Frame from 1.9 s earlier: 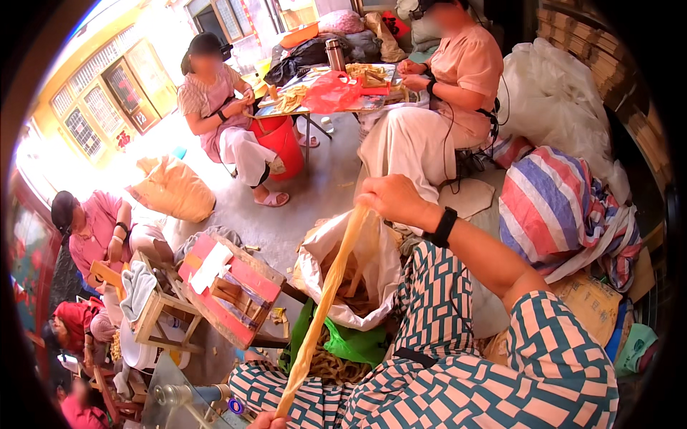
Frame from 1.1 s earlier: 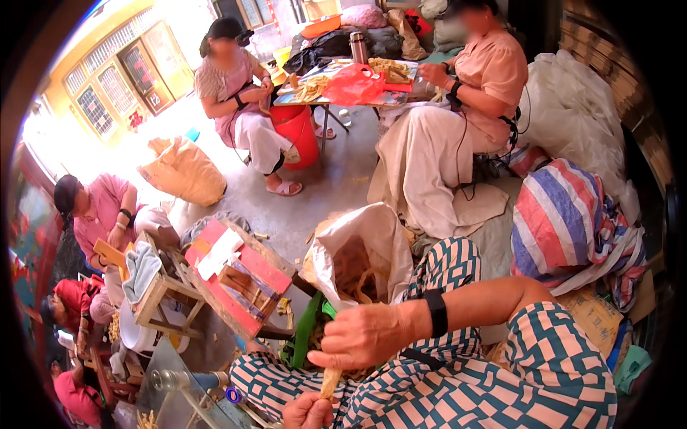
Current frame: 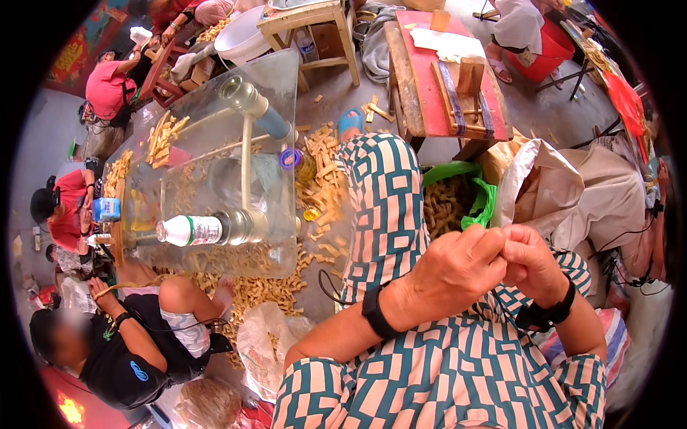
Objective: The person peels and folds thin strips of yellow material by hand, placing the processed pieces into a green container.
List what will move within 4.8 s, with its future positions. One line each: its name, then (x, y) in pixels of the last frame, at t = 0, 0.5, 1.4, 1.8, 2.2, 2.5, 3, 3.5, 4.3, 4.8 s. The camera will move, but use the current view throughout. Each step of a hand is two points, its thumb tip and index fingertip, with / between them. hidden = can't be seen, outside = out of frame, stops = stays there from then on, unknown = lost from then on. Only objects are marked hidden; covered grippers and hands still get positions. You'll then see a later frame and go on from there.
long thin yellow strip: (482, 229) (486, 207) (476, 228) (469, 233) (466, 228) (466, 222) (456, 225) (488, 203) (471, 96) (525, 106)
left hand: (491, 266)/(493, 263) (462, 229)/(471, 227) (464, 240)/(461, 192) (453, 223)/(446, 189) (449, 219)/(450, 203) (458, 238)/(456, 231) (426, 206)/(421, 206) (471, 216)/(483, 179) (445, 98)/(443, 98) (435, 113)/(434, 105)
right hand: (504, 240)/(500, 249) (506, 215)/(500, 217) (477, 224)/(471, 220) (483, 231)/(463, 202) (483, 226)/(465, 193) (477, 226)/(464, 197) (485, 238)/(475, 221) (510, 217)/(516, 208) (502, 104)/(504, 102) (520, 112)/(517, 115)

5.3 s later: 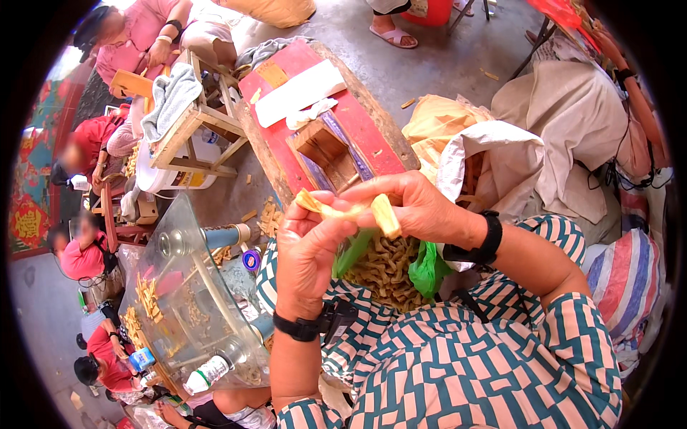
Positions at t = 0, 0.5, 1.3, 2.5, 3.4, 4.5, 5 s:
long thin yellow strip: (381, 214) (375, 166) (371, 165) (365, 291) (398, 297) (413, 314) (419, 316)
left hand: (331, 218)/(324, 195) (321, 191)/(307, 177) (307, 185)/(294, 172) (350, 278)/(340, 263) (390, 300)/(400, 306) (415, 339)/(418, 335) (401, 318)/(407, 310)
right hand: (362, 207)/(342, 198) (344, 165)/(343, 166) (355, 159)/(347, 158) (372, 296)/(376, 287) (406, 282)/(384, 269) (430, 342)/(435, 346) (441, 313)/(428, 323)

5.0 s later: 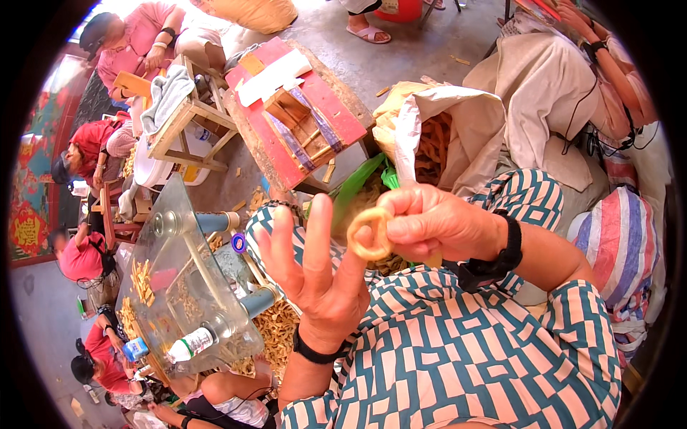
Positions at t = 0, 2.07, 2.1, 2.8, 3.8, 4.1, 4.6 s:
long thin yellow strip: (370, 233) (319, 150) (309, 139) (333, 193) (373, 228) (373, 220) (373, 230)
left hand: (356, 243)/(359, 230) (300, 168)/(304, 161) (291, 156)/(294, 150) (310, 186)/(329, 192) (389, 259)/(388, 245) (383, 250)/(392, 236) (338, 242)/(342, 229)
right hand: (388, 221)/(379, 238) (350, 135)/(350, 132) (340, 123)/(341, 120) (351, 174)/(340, 163) (384, 242)/(393, 262) (383, 225)/(384, 244) (379, 223)/(374, 227)

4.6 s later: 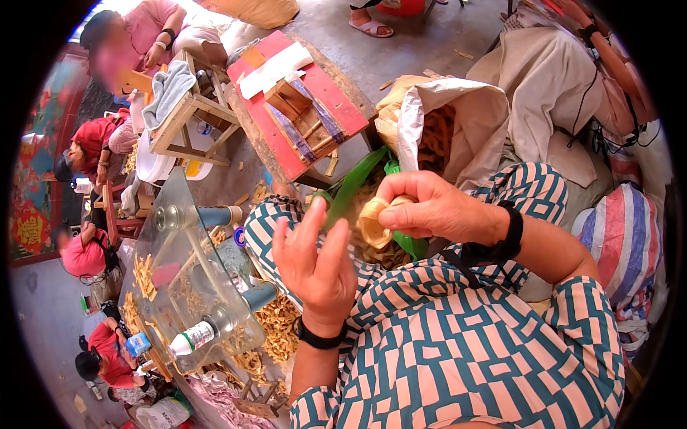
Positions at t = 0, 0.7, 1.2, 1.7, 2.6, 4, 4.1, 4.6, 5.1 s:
long thin yellow strip: (376, 222) (354, 227) (355, 230) (352, 220) (385, 241) (308, 217) (303, 206) (361, 238) (348, 255)
left hand: (340, 234)/(344, 221) (325, 231)/(323, 229) (314, 236)/(321, 234) (347, 227)/(336, 211) (358, 248)/(365, 231) (268, 273)/(300, 266) (300, 288)/(318, 269) (367, 253)/(370, 251) (340, 253)/(330, 242)
right hand: (382, 215)/(377, 219) (389, 218)/(369, 197) (407, 232)/(417, 229) (397, 229)/(375, 215) (410, 238)/(413, 232) (371, 184)/(340, 172) (363, 240)/(357, 234) (366, 240)/(367, 252) (360, 246)/(355, 248)

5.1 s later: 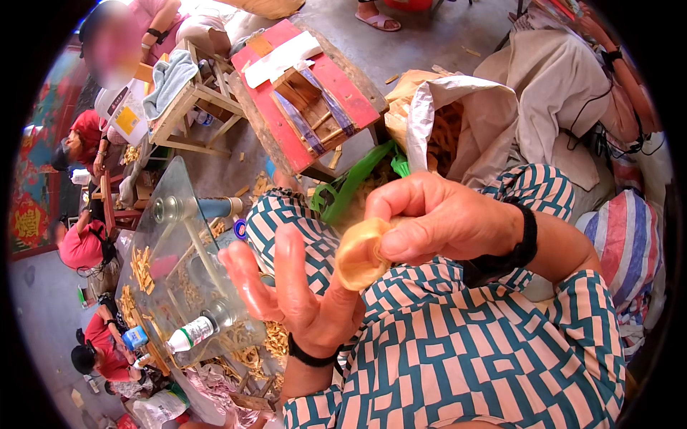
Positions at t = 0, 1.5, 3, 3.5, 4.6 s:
long thin yellow strip: (362, 253) (383, 241) (347, 189) (321, 196) (375, 222)
left hand: (351, 250)/(342, 238) (371, 242)/(377, 214) (313, 210)/(331, 213) (344, 295)/(338, 252) (342, 226)/(339, 219)
right hand: (378, 245)/(370, 246) (401, 233)/(407, 230) (365, 180)/(381, 160) (374, 241)/(365, 229) (383, 215)/(374, 209)

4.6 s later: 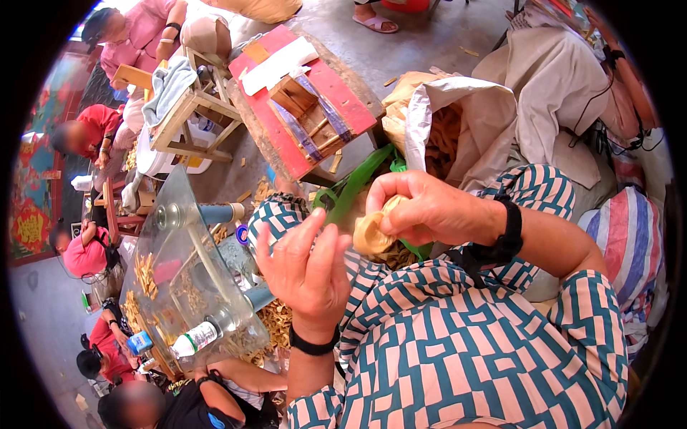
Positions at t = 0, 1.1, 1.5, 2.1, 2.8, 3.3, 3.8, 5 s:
long thin yellow strip: (374, 232) (362, 224) (382, 230) (342, 101) (344, 224) (370, 229) stops
left hand: (340, 236)/(336, 230) (325, 231)/(312, 204) (360, 239)/(357, 230) (281, 147)/(281, 144) (304, 273)/(330, 265) (376, 261)/(379, 245) (341, 244)/(339, 229) (373, 241)/(368, 233)
right hand: (381, 225)/(372, 218) (409, 217)/(410, 211) (414, 223)/(423, 220) (365, 103)/(360, 97) (384, 177)/(364, 167) (374, 246)/(391, 256) (380, 213)/(372, 227) (375, 218)/(358, 212)

